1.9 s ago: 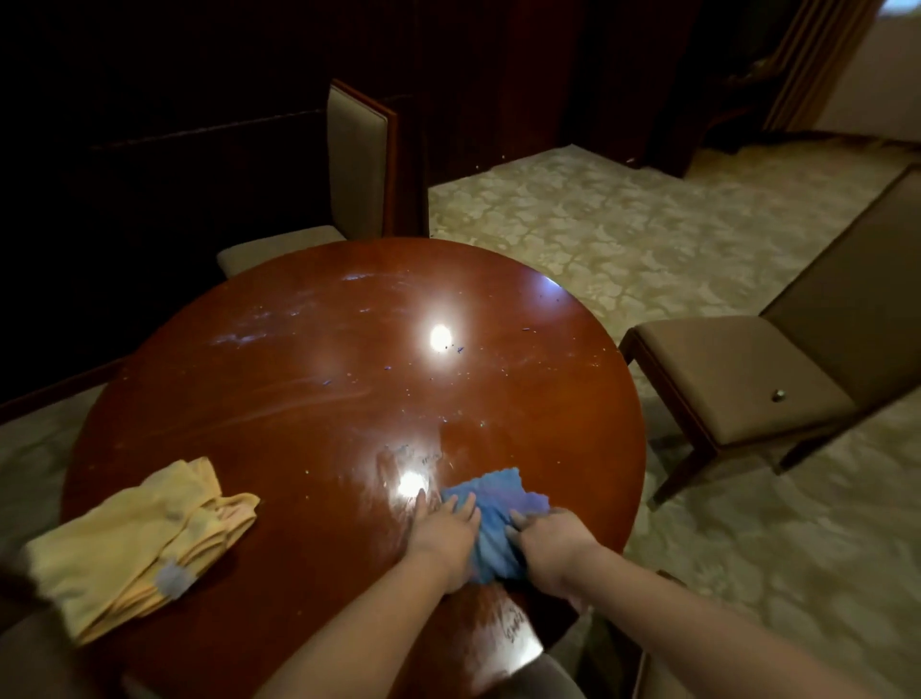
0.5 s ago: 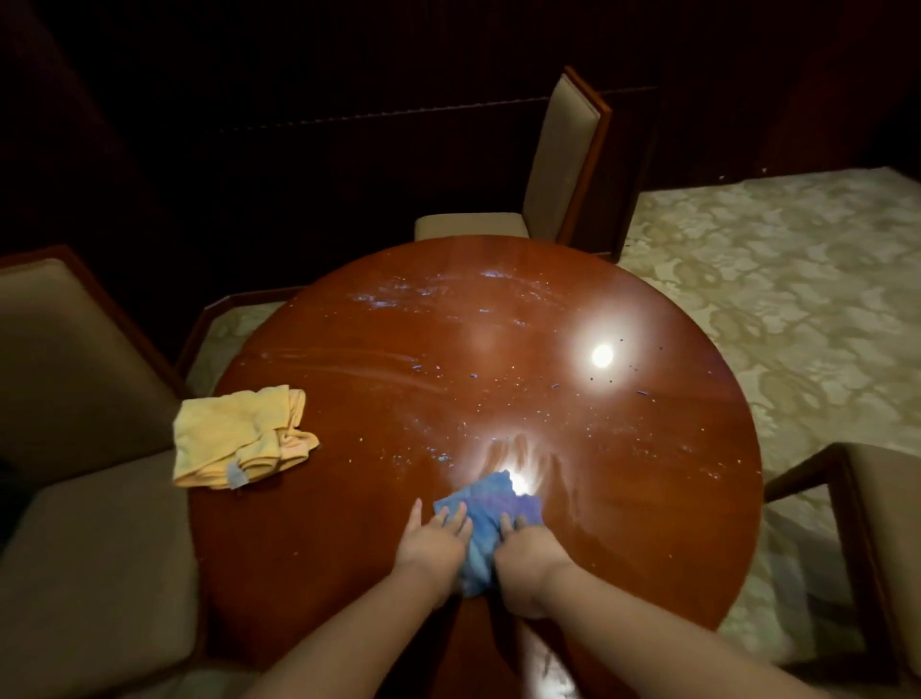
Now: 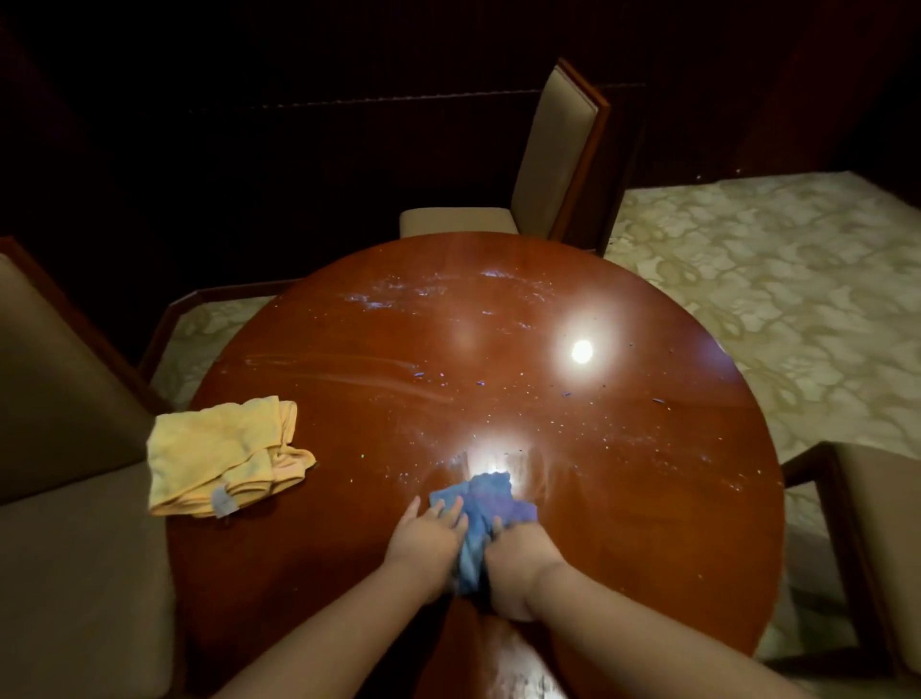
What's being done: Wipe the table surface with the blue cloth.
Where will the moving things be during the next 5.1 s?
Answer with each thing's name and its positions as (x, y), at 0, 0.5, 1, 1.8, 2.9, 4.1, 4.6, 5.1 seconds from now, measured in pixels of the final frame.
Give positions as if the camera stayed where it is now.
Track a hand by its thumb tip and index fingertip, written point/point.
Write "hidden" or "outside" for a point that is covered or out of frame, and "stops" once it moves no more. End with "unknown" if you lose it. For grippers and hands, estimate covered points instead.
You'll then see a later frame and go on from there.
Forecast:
blue cloth: (482, 525) (481, 556) (481, 590) (476, 651) (494, 695) outside outside (468, 637)
left hand: (460, 572)/(468, 501) (456, 577)/(473, 528) (459, 637)/(472, 557) outside/(463, 630) outside/(494, 655) outside/(510, 688) outside/(520, 666) (448, 689)/(453, 609)
right hand: (489, 573)/(475, 533) (495, 600)/(492, 577) (499, 651)/(492, 586) outside outside outside outside outside/(487, 645)

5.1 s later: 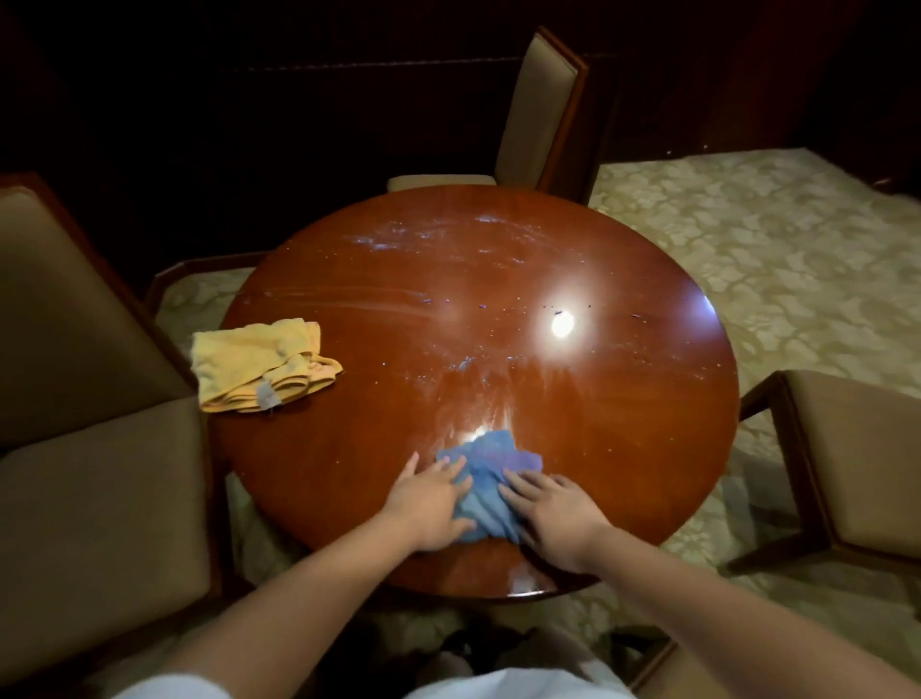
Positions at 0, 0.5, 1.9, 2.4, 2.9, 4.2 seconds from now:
blue cloth: (488, 484) (439, 466) (364, 484) (377, 454) (462, 455) (533, 495)
left hand: (475, 519)/(473, 469) (414, 484)/(422, 443) (359, 498)/(354, 447) (376, 465)/(376, 414) (465, 468)/(461, 419) (524, 518)/(531, 476)
right hand: (512, 522)/(503, 494) (465, 475)/(448, 466) (407, 501)/(394, 491) (418, 475)/(391, 450) (497, 483)/(496, 490) (542, 526)/(548, 475)

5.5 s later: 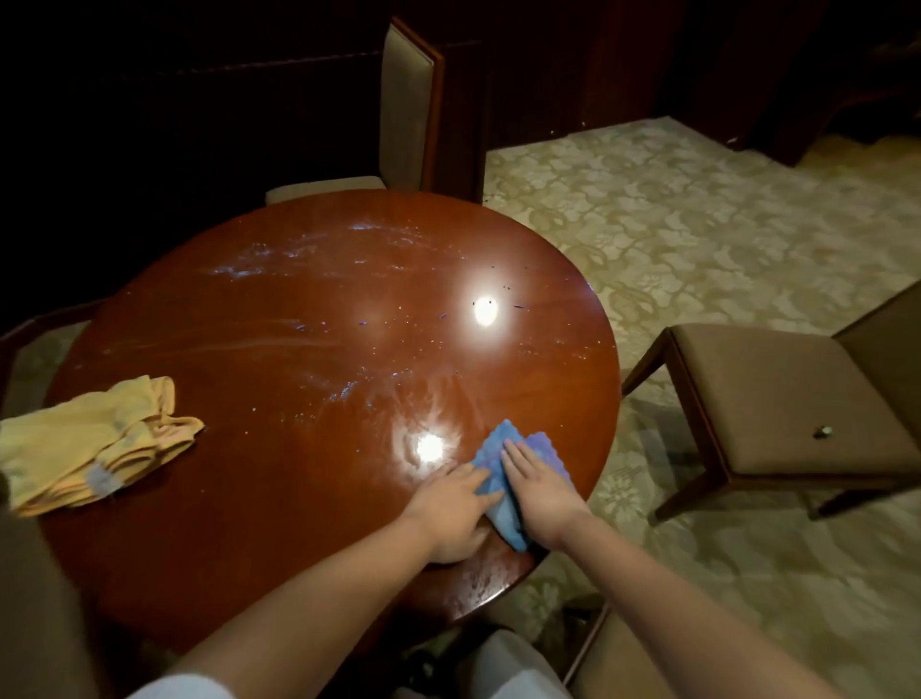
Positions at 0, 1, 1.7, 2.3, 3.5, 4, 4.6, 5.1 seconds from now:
blue cloth: (514, 478) (519, 438) (485, 421) (460, 406) (565, 416) (582, 388) (588, 381) (594, 342)
left hand: (493, 520)/(506, 480) (493, 464)/(508, 439) (462, 448)/(470, 413) (426, 438)/(446, 400) (541, 420)/(549, 399) (561, 392)/(574, 380) (562, 385)/(578, 377) (565, 373)/(587, 355)
right hand: (516, 491)/(510, 432) (529, 450)/(517, 400) (486, 436)/(482, 395) (460, 422)/(467, 383) (546, 437)/(567, 456) (578, 395)/(598, 377) (579, 399)/(603, 378) (581, 353)/(600, 326)

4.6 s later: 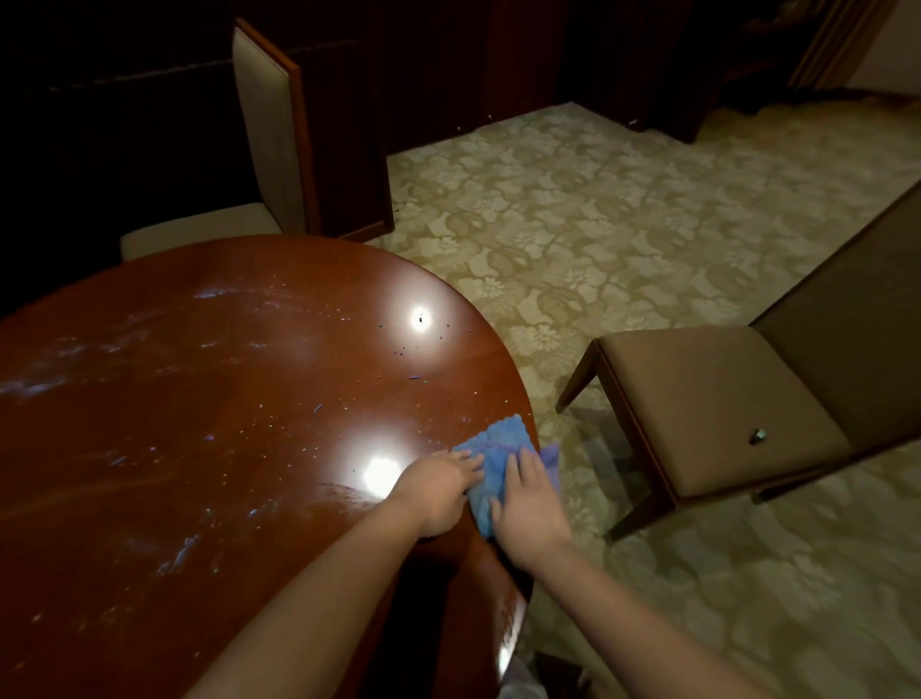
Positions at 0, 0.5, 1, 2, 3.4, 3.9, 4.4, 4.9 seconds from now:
blue cloth: (502, 470) (504, 417) (486, 413) (416, 446) (377, 523) (410, 606) (401, 600) (399, 518)
left hand: (470, 485)/(491, 465) (472, 467)/(498, 433) (437, 459)/(473, 427) (365, 506)/(388, 456) (350, 561)/(365, 529) (392, 621)/(389, 606) (376, 611)/(381, 571) (393, 538)/(393, 487)
right hand: (494, 496)/(521, 458) (491, 433)/(510, 390) (496, 430)/(476, 388) (422, 463)/(406, 420) (399, 562)/(394, 508) (420, 680)/(439, 630) (411, 678)/(448, 626) (398, 558)/(419, 487)

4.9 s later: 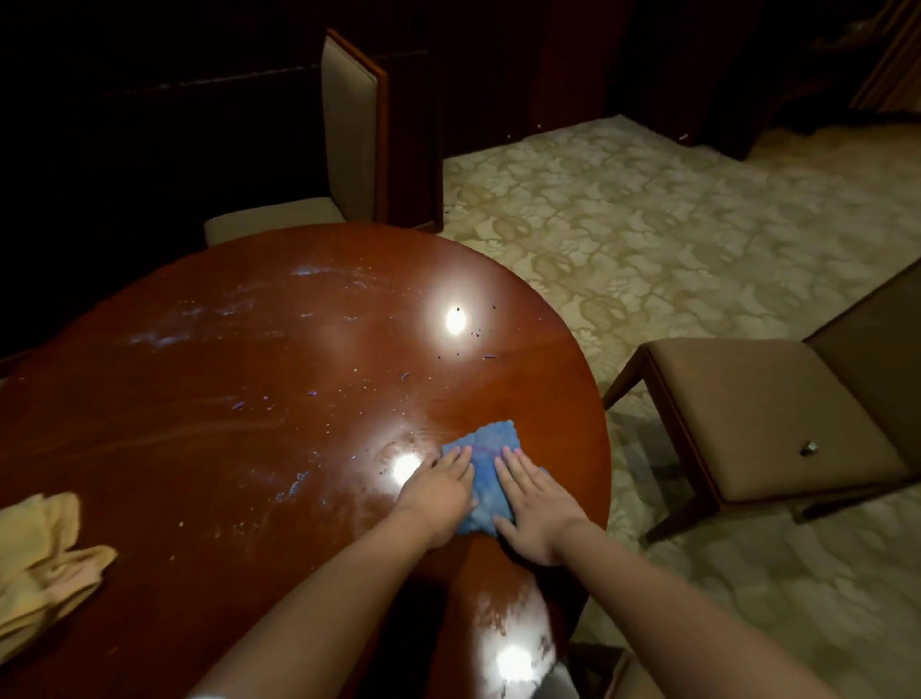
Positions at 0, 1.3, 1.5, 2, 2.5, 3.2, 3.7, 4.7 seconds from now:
blue cloth: (482, 474) (473, 365) (466, 365) (467, 375) (443, 386) (430, 401) (430, 426) (406, 441)
left hand: (477, 491)/(474, 449) (477, 381)/(462, 396) (470, 368)/(458, 380) (460, 405)/(453, 392) (448, 415)/(430, 383) (439, 429)/(415, 393) (421, 446)/(412, 420) (398, 465)/(394, 439)
right hand: (486, 506)/(500, 450) (485, 382)/(457, 344) (486, 374)/(453, 348) (489, 387)/(454, 355) (470, 397)/(433, 364) (452, 419)/(414, 384) (459, 444)/(417, 409) (430, 458)/(389, 420)

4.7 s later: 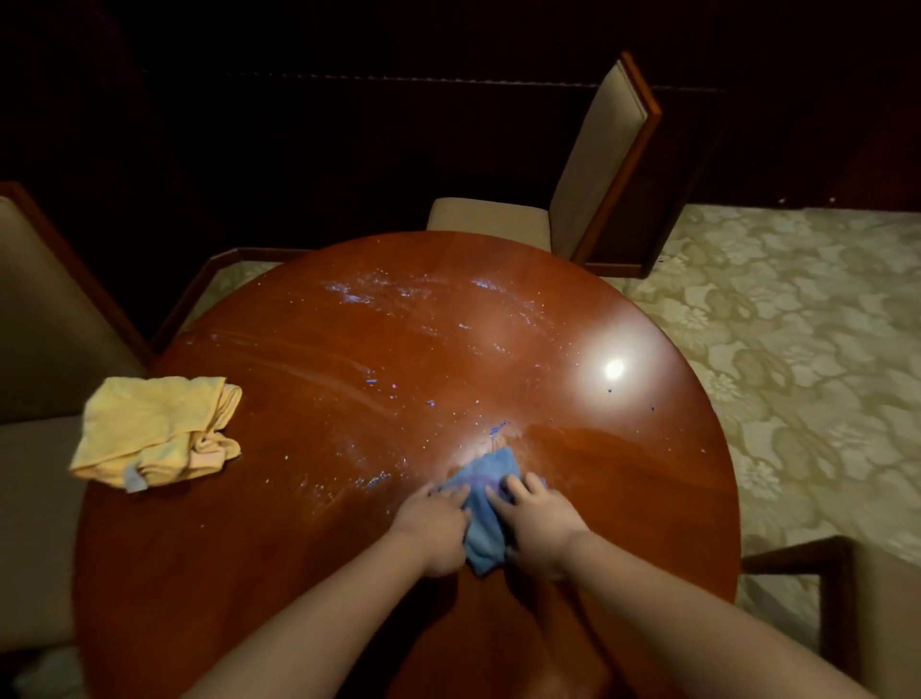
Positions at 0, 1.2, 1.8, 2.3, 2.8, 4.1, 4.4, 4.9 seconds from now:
blue cloth: (485, 504) (577, 552) (680, 484) (678, 451) (667, 430) (575, 413) (592, 418) (567, 433)
left hand: (464, 525)/(476, 492) (549, 565)/(565, 536) (663, 500)/(662, 477) (674, 479)/(666, 448) (675, 462)/(661, 438) (584, 453)/(567, 419) (589, 457)/(573, 425) (567, 464)/(547, 434)
right hand: (498, 537)/(481, 473) (592, 569)/(595, 541) (678, 505)/(675, 469) (688, 461)/(675, 421) (673, 452)/(652, 410) (589, 422)/(561, 393) (604, 426)/(581, 406) (584, 444)/(559, 414)

